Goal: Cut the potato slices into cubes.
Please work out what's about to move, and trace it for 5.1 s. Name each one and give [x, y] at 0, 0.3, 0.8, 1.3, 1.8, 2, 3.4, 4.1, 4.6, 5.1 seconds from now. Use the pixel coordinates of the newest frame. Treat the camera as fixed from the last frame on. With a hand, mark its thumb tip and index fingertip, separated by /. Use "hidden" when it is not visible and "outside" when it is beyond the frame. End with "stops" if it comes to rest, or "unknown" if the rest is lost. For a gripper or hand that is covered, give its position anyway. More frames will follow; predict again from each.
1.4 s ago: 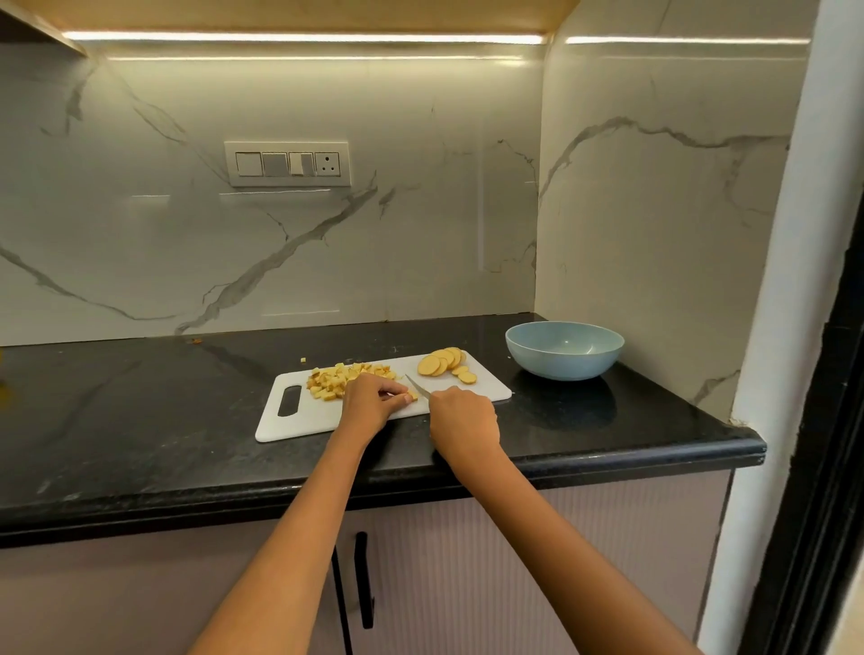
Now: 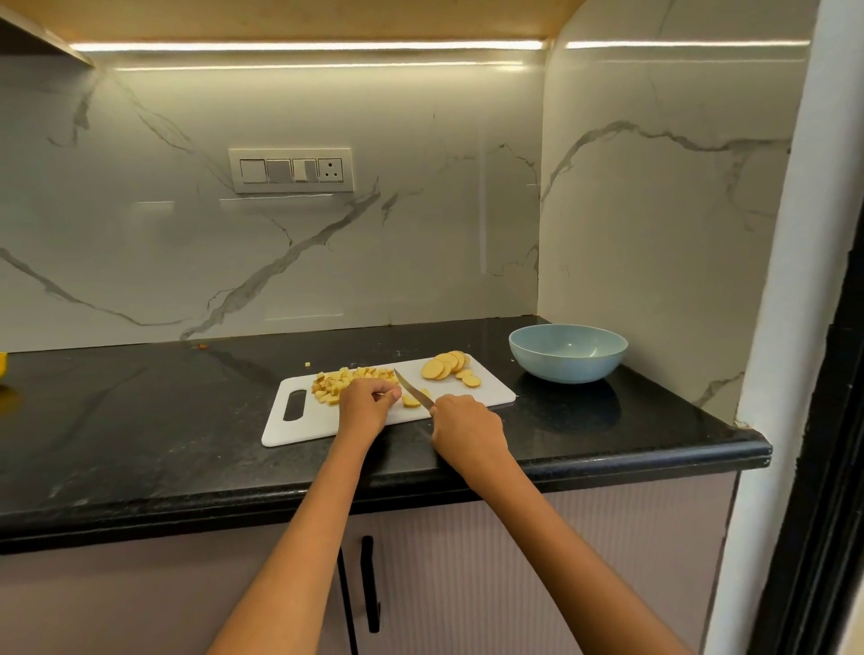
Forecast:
red-handled knife: [420, 396] [419, 402] [421, 405] [435, 366] [431, 319] [439, 311] [452, 303] [454, 302] [452, 308] [444, 391]
potato slice: [413, 398] [416, 398] [419, 397] [417, 396] [405, 392] [396, 382] hidden hidden hidden hidden
potato slice: [432, 370] [432, 370] [432, 370] [432, 370] [432, 370] [432, 370] [437, 367] [429, 351] [423, 386] [426, 395]
left hand: [397, 387]/[396, 384] [405, 398]/[400, 390] [404, 400]/[402, 394] [400, 393]/[402, 387] [419, 385]/[418, 384] [378, 364]/[392, 366] [450, 364]/[425, 336] [442, 360]/[428, 334] [439, 392]/[422, 368] [431, 397]/[420, 388]
right hand: [434, 414]/[437, 411] [436, 415]/[436, 406] [434, 414]/[436, 411] [446, 377]/[446, 385] [439, 331]/[443, 314] [449, 325]/[455, 309] [459, 316]/[464, 306] [460, 313]/[465, 302] [459, 320]/[461, 318] [465, 401]/[463, 397]

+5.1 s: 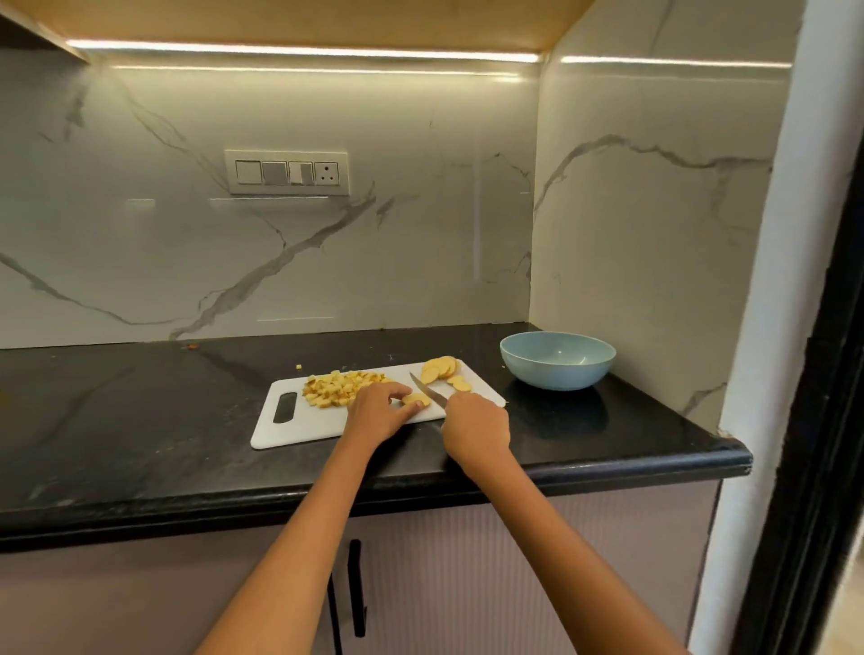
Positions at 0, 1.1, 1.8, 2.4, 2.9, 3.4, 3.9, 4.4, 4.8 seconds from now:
red-handled knife: [435, 396] [425, 395] [428, 397] [420, 400] [431, 397] [422, 402] [419, 403] [444, 364] [444, 364]
left hand: [421, 401]/[411, 392] [419, 399]/[415, 396] [412, 398]/[407, 391] [414, 399]/[410, 396] [396, 393]/[398, 387] [407, 398]/[404, 394] [406, 400]/[406, 396] [399, 402]/[423, 378] [406, 402]/[431, 392]
right hand: [455, 406]/[454, 402] [448, 405]/[442, 406] [445, 412]/[443, 407] [438, 411]/[434, 407] [445, 414]/[444, 409] [439, 412]/[437, 405] [438, 410]/[433, 409] [463, 386]/[458, 388] [459, 385]/[455, 388]

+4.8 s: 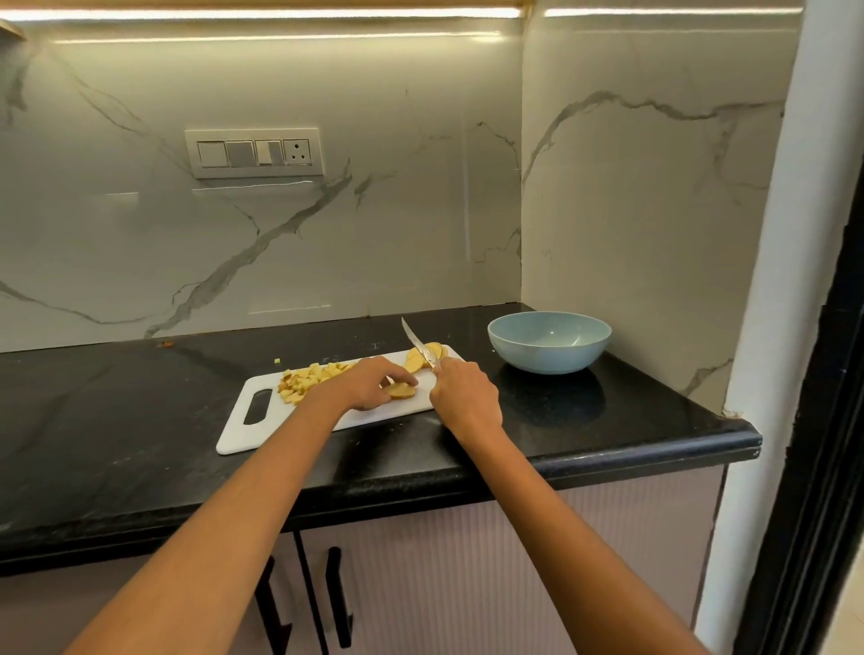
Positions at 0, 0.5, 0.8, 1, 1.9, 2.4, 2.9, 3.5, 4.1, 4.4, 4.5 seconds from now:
red-handled knife: [425, 352] [414, 392] [402, 388] [408, 388] [398, 389] [394, 390] [394, 392] [393, 396] [386, 393] [395, 392] [393, 395]
left hand: [388, 394]/[415, 382] [392, 396]/[390, 391] [394, 395]/[383, 387] [392, 394]/[378, 380] [392, 394]/[390, 396] [388, 392]/[385, 390] [387, 396]/[386, 395] [379, 392]/[375, 385] [381, 395]/[377, 387] [360, 387]/[362, 379] [369, 390]/[368, 383]
right hand: [442, 374]/[439, 378] [433, 407]/[434, 400] [422, 402]/[421, 400] [425, 409]/[426, 403] [416, 404]/[414, 398] [416, 405]/[413, 401] [411, 405]/[407, 397] [414, 413]/[414, 405] [408, 408]/[403, 401] [410, 413]/[412, 405] [407, 416]/[409, 408]

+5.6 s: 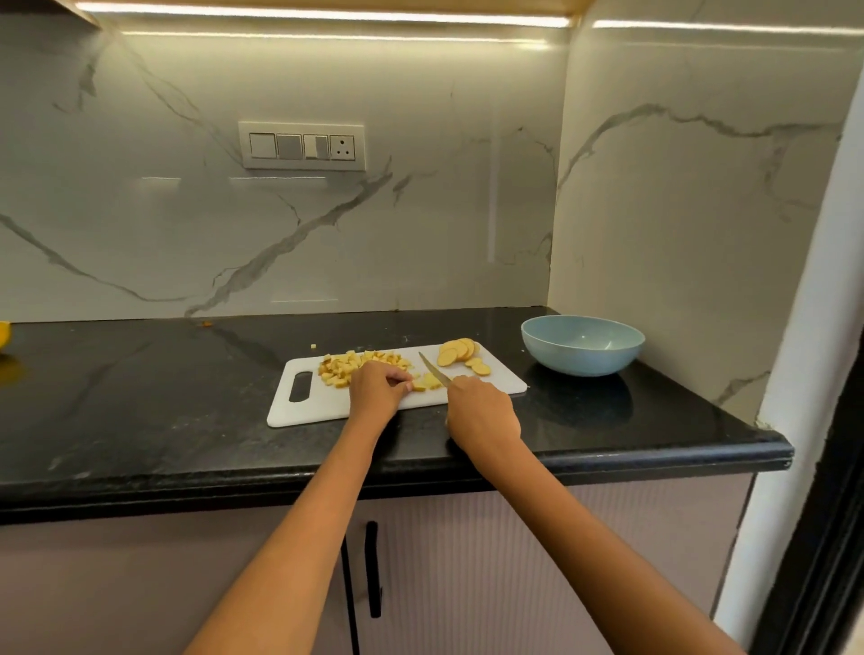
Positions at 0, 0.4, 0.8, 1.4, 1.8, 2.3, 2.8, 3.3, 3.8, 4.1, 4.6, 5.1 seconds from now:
red-handled knife: [440, 375] [444, 374] [441, 377] [463, 335] [461, 315] [435, 298] [453, 295] [459, 294] [462, 292] [462, 295] [466, 289] [453, 348]
potato slice: [425, 382] [429, 382] [429, 382] [429, 382] [434, 381] [430, 377] [408, 370] [402, 365] [404, 365] hidden hidden hidden
potato slice: [447, 357] [447, 357] [447, 357] [447, 357] [447, 357] [447, 357] [447, 357] [447, 357] [447, 357] [447, 353] [441, 351] [441, 377]
left hand: [410, 382]/[407, 375] [382, 368]/[401, 353] [392, 391]/[407, 322] [393, 349]/[382, 290] [429, 370]/[416, 334] [449, 375]/[444, 370] [395, 335]/[408, 337] [391, 342]/[401, 341] [397, 340]/[402, 338] [454, 364]/[451, 334] [452, 358]/[444, 340] [439, 373]/[437, 369]
right hand: [456, 394]/[456, 388] [459, 379]/[470, 386] [459, 382]/[469, 385] [480, 353]/[485, 360] [470, 331]/[479, 341] [445, 314]/[455, 319] [460, 307]/[470, 316] [463, 307]/[472, 318] [467, 306]/[473, 318] [465, 305]/[473, 317] [472, 300]/[477, 312] [473, 363]/[471, 370]

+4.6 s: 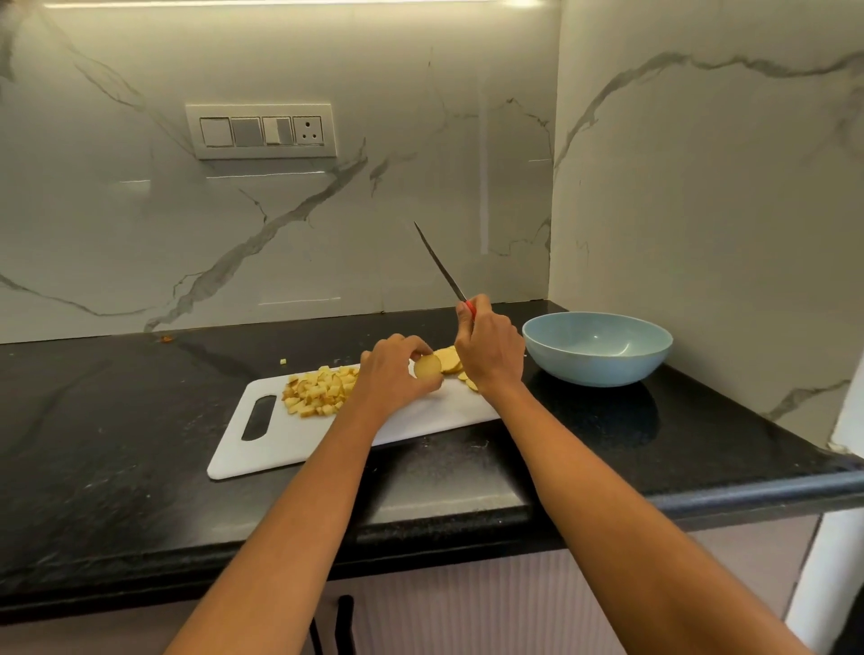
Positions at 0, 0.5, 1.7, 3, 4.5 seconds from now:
red-handled knife: [455, 288] [441, 361] [437, 400] [434, 403] [438, 389]
potato slice: [427, 366] [428, 399] stops
left hand: [441, 371]/[431, 349] [426, 392]/[424, 386] [422, 396]/[422, 394] [415, 394]/[417, 393] [408, 391]/[413, 394]
right hand: [462, 300]/[468, 314] [466, 379]/[464, 386] [454, 417]/[456, 408] stops

